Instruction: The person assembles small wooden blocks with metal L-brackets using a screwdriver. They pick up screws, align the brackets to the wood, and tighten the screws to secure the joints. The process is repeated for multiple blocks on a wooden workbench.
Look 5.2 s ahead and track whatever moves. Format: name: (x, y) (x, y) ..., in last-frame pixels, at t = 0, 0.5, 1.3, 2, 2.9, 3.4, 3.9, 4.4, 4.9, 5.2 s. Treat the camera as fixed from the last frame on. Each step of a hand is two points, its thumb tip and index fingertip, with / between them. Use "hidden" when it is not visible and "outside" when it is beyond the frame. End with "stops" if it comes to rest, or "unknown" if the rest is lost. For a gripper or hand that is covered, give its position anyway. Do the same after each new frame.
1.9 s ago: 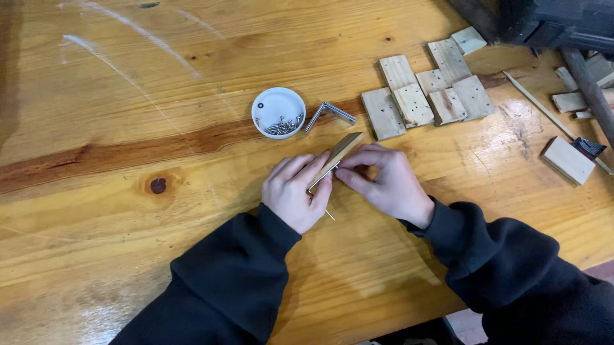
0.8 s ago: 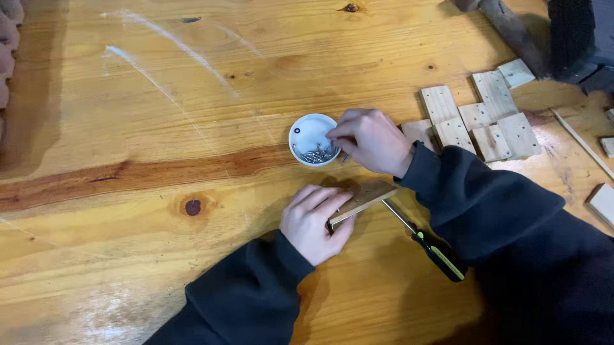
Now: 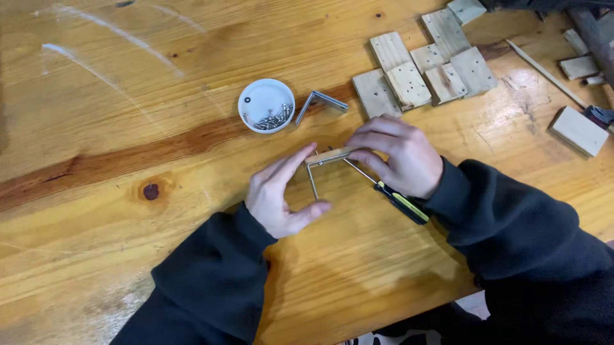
rectangular wooden block with holes: (338, 153) (341, 139) (324, 134) (319, 120) (315, 118) stops
metal L-bracket: (310, 167) (309, 163) (297, 159) (292, 155) (293, 158) stops
black and yellow screwdriver: (381, 187) (381, 187) (367, 187) (357, 190) (363, 189) (362, 193) (365, 185) (363, 189) stops
small silver screw: (320, 163) (319, 155) (307, 154) (302, 146) stops
left hand: (333, 205)/(318, 145) (338, 202)/(316, 147) (332, 191)/(297, 144) (336, 181)/(296, 136) (343, 182)/(294, 138) (343, 180)/(293, 136) (341, 180)/(292, 137) (341, 184)/(290, 140) stops
right hand: (344, 153)/(342, 150) (376, 159)/(382, 145) (377, 194)/(363, 198) (362, 193)/(363, 214) (360, 202)/(356, 186) (359, 204)/(354, 192) (365, 196)/(360, 188) (363, 196)/(359, 204) (366, 194)/(357, 204) (369, 197)/(363, 202)

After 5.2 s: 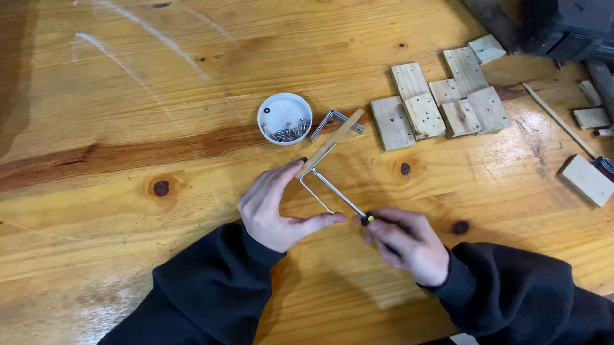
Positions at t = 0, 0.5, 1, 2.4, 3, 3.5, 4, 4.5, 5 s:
right hand: (374, 224)/(367, 228) (368, 223)/(367, 203) (367, 223)/(362, 210) (373, 225)/(363, 239) (382, 216)/(371, 243) (377, 223)/(365, 232) (369, 229)/(365, 211) (372, 226)/(366, 207) (374, 223)/(366, 221)

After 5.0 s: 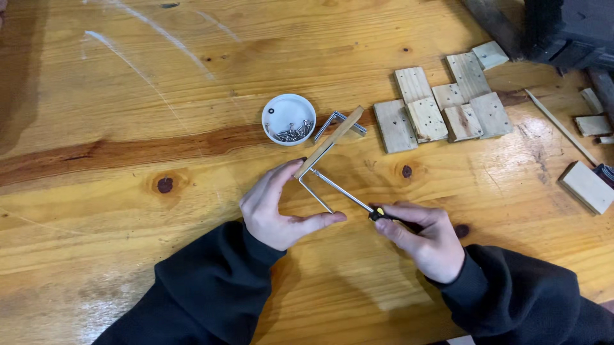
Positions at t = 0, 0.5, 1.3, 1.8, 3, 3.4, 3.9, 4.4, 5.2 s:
black and yellow screwdriver: (376, 214) (373, 215) (379, 212) (377, 217) (371, 222) stops
left hand: (349, 211)/(304, 160) (349, 211)/(305, 159) (348, 209)/(304, 156) (348, 212)/(305, 157) (345, 217)/(300, 158) (347, 220)/(303, 162) (344, 219)/(297, 161) (348, 222)/(301, 166) (347, 225)/(302, 166)
right hand: (377, 222)/(369, 220) (381, 212)/(374, 238) (376, 225)/(370, 212) (387, 220)/(367, 229) (380, 226)/(365, 215) (377, 233)/(366, 209) (382, 226)/(363, 214) (371, 230)/(367, 210) (369, 234)/(364, 214)

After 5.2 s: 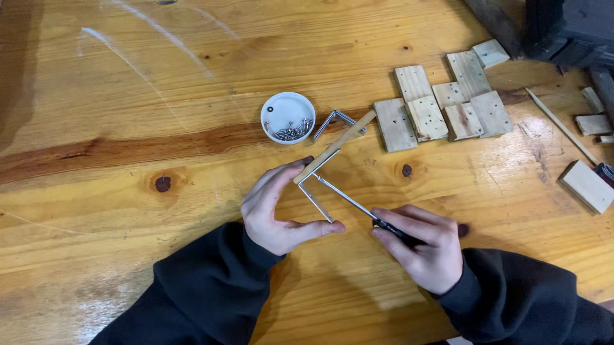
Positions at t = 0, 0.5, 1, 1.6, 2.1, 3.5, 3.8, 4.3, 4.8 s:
rectangular wooden block with holes: (335, 147) (332, 142) (332, 140) (332, 140) (331, 142) (353, 171) (352, 172) (346, 177) (343, 179)
metal L-bracket: (299, 185) (298, 181) (300, 177) (300, 178) (299, 180) (322, 202) (323, 201) (319, 193) (316, 186)
black and yellow screwdriver: (378, 222) (374, 227) (369, 224) (373, 223) (371, 224) (389, 205) stops
small silver screw: (315, 175) (312, 172) (314, 168) (314, 168) (313, 171) (333, 193) (335, 194) (329, 194) hidden
left hand: (350, 223)/(305, 164) (348, 221)/(303, 162) (347, 217)/(305, 160) (348, 215)/(304, 160) (345, 220)/(301, 162) (358, 235)/(329, 185) (358, 238)/(330, 186) (347, 234)/(321, 179) (340, 215)/(318, 164)
right hand: (372, 233)/(366, 213) (385, 218)/(367, 216) (371, 229)/(365, 217) (371, 231)/(366, 215) (368, 235)/(366, 217) (332, 198)/(332, 196) (330, 199)/(336, 200) (328, 193)/(331, 197) (327, 190)/(323, 189)

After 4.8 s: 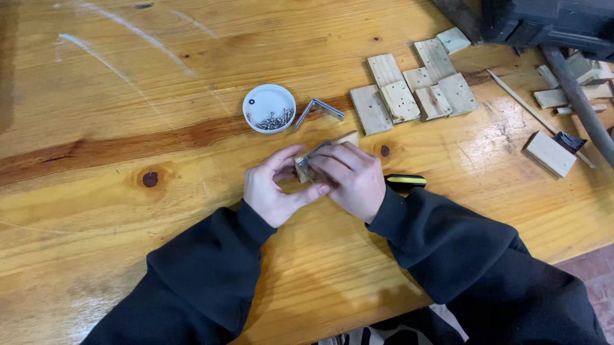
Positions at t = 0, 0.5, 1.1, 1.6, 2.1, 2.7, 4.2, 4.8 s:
rectangular wooden block with holes: (327, 156) (328, 155) (325, 158) (322, 155) (320, 152) (326, 161) (357, 139) (359, 137)
metal L-bracket: (302, 165) (303, 165) (302, 167) (297, 163) (295, 162) (304, 165) (315, 158) (319, 157)
small silver screw: hidden hidden (331, 147) (300, 112) hidden hidden hidden hidden
left hand: (327, 190)/(303, 145) (329, 193)/(305, 150) (325, 194)/(304, 150) (320, 193)/(301, 149) (317, 190)/(301, 146) (321, 192)/(307, 145) (306, 175)/(298, 183) (338, 137)/(324, 108)
right hand: (313, 166)/(309, 165) (308, 163)/(311, 164) (337, 146)/(335, 148) (306, 113)/(302, 109) (295, 112)/(290, 110) (331, 154)/(330, 152) (367, 144)/(365, 127) (376, 151)/(374, 128)

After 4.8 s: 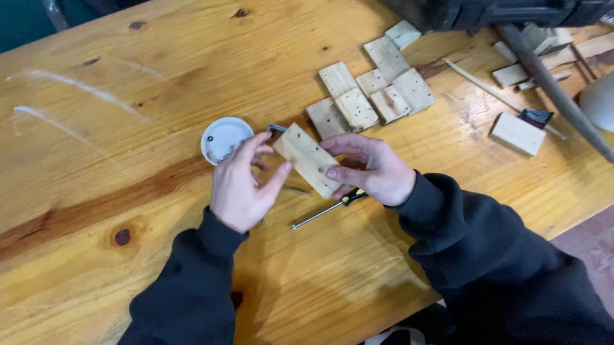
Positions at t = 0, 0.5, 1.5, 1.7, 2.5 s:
rectangular wooden block with holes: (311, 160) (331, 115) stops
left hand: (288, 166)/(270, 140) (306, 100)/(305, 88) (298, 112)/(290, 106) (281, 144)/(270, 147) (265, 214)/(261, 215)
right hand: (330, 171)/(326, 147) (347, 149)/(348, 112) (343, 152)/(343, 148) (331, 175)/(331, 173) (311, 191)/(310, 190)

